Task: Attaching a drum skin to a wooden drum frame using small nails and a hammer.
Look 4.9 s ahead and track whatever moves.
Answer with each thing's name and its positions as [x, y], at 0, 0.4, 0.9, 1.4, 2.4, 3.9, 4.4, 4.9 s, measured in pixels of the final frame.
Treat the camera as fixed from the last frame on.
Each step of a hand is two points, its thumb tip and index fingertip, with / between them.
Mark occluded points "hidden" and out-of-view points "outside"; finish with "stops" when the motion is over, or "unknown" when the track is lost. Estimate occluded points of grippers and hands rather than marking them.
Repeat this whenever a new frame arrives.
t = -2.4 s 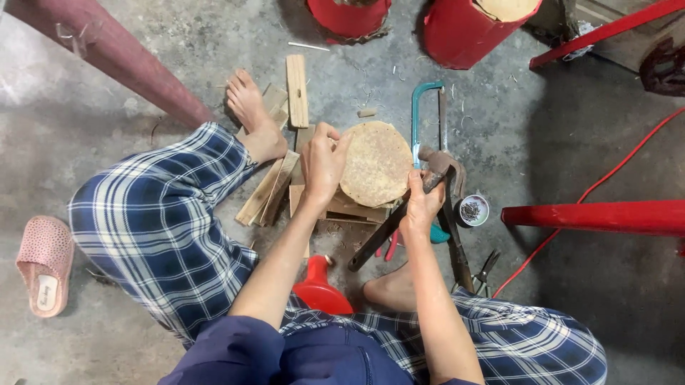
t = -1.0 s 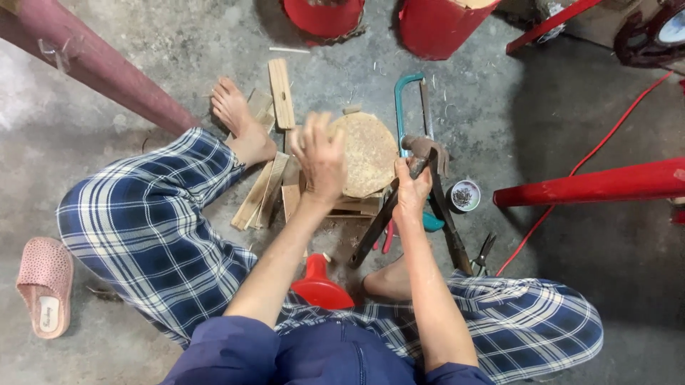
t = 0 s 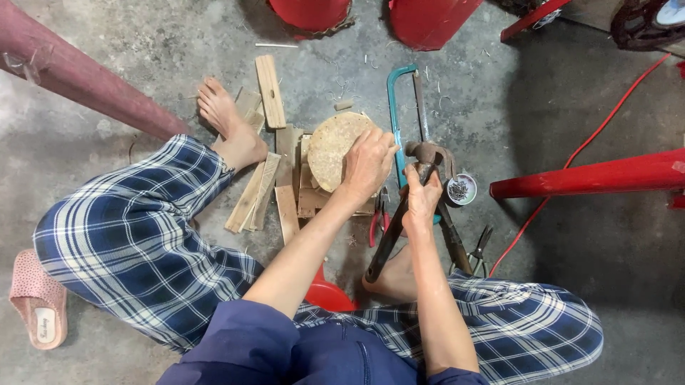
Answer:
claw hammer with dark handle: [417, 187] [435, 171] [428, 159] [454, 163] [445, 167] [440, 168] [434, 165] [434, 162]
left hand: [400, 149]/[388, 152] [389, 172]/[380, 133] [389, 175]/[383, 134] [392, 171]/[386, 133] [387, 157]/[393, 157] [395, 155]/[386, 151] [389, 156]/[394, 150] [388, 157]/[388, 150]
right hand: [409, 166]/[413, 169] [412, 144]/[416, 168] [399, 140]/[420, 134] [438, 138]/[444, 154] [429, 152]/[434, 167] [422, 151]/[432, 154] [404, 146]/[422, 141] [400, 142]/[416, 135]

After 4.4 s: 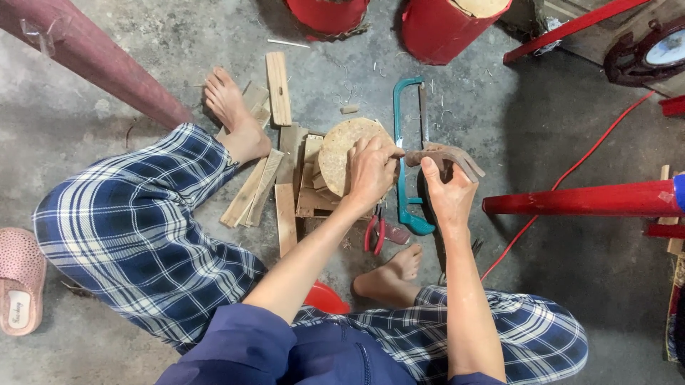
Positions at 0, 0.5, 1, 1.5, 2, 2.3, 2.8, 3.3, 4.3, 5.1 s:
left hand: [396, 161]/[402, 156] [396, 161]/[397, 155] [398, 163]/[396, 158] [398, 162]/[396, 157] [398, 163]/[397, 157] [396, 165]/[402, 154] [401, 162]/[401, 153] [400, 160]/[400, 157] [404, 182]/[403, 146] [400, 173]/[406, 142]

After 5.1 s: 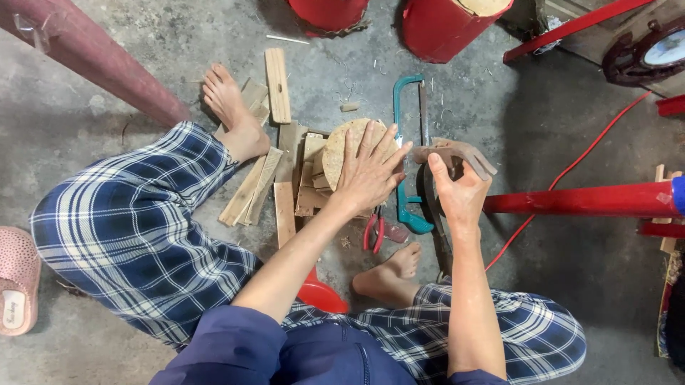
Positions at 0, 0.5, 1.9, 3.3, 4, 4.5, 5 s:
claw hammer with dark handle: [455, 169] [459, 168] [461, 168] [471, 179] [460, 180] stops
left hand: [401, 175]/[407, 144] [401, 175]/[408, 144] [406, 174]/[408, 141] [397, 188]/[395, 151] [408, 165]/[399, 158] [412, 158]/[399, 157] [405, 175]/[405, 137]
right hand: [425, 151]/[441, 146] [426, 149]/[440, 148] [434, 148]/[449, 143] [452, 158]/[458, 166] [437, 162]/[450, 160] stops

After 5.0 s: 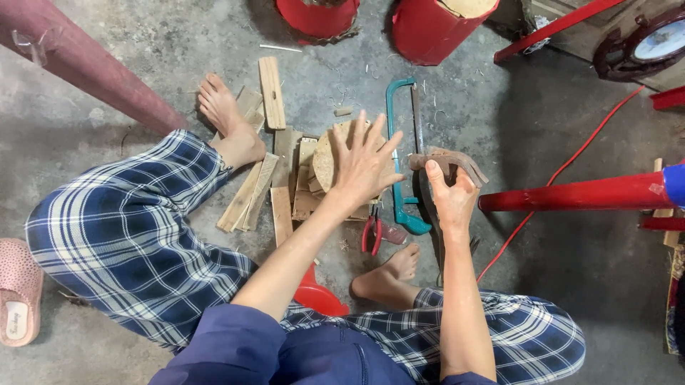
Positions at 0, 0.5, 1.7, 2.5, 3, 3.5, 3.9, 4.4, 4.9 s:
claw hammer with dark handle: [448, 175] [447, 171] [453, 176] [454, 177] [441, 172] [446, 167] [434, 165] [449, 167] [434, 169]
left hand: [400, 174]/[398, 136] [395, 171]/[402, 146] [389, 158]/[394, 166] [400, 162]/[397, 155] [396, 161]/[397, 156] [396, 158]/[397, 155] [391, 160]/[396, 157] [392, 160]/[399, 160] [390, 161]/[398, 162]
right hand: [425, 159]/[438, 158] [421, 152]/[438, 149] [436, 157]/[441, 176] [438, 159]/[442, 174] [414, 154]/[431, 151] [422, 149]/[436, 149] [409, 146]/[426, 144] [429, 149]/[439, 152] [414, 154]/[428, 150]

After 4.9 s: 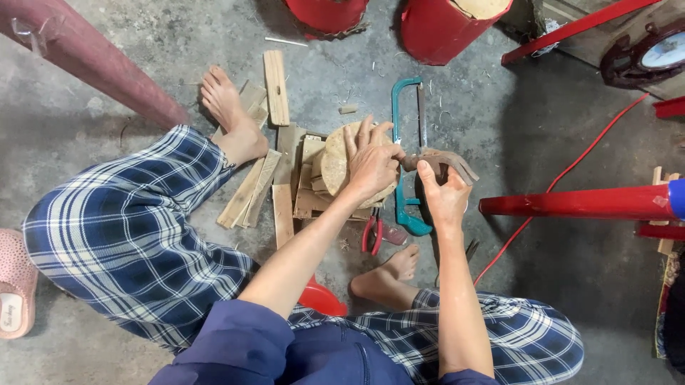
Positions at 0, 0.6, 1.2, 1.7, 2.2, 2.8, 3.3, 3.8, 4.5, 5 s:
claw hammer with dark handle: [440, 174] [448, 178] [454, 179] [464, 183] [470, 193] [465, 197] [454, 204] [448, 196] [442, 189] [436, 189]
left hand: [394, 165]/[402, 165] [394, 166]/[398, 167] [393, 164]/[399, 162] [338, 136]/[329, 128] [327, 144]/[323, 136] [328, 152]/[323, 142] [392, 174]/[395, 158] stops
right hand: [420, 159]/[433, 155] [423, 161]/[438, 159] [432, 159]/[443, 156] [443, 164]/[450, 170] [457, 172]/[459, 182] [446, 181]/[459, 182] [430, 194]/[451, 184] [429, 178]/[444, 178] [427, 170]/[436, 174] [414, 171]/[433, 162]

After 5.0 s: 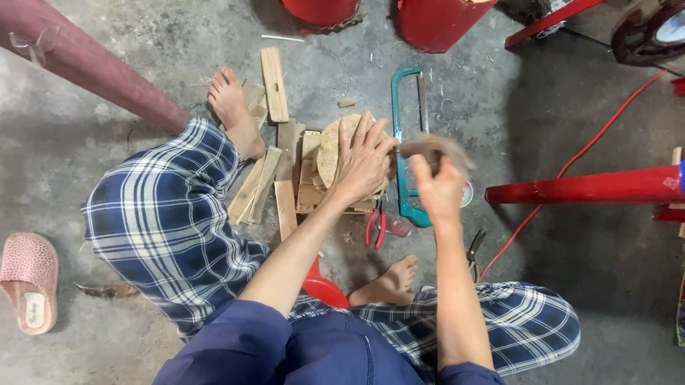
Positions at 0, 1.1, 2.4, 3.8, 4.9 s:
claw hammer with dark handle: [435, 166] [435, 166] [443, 254] [437, 247] [437, 247]
right hand: [412, 149]/[431, 139] [414, 151]/[434, 141] [450, 231]/[471, 225] [392, 162]/[397, 165] [399, 158]/[404, 156]

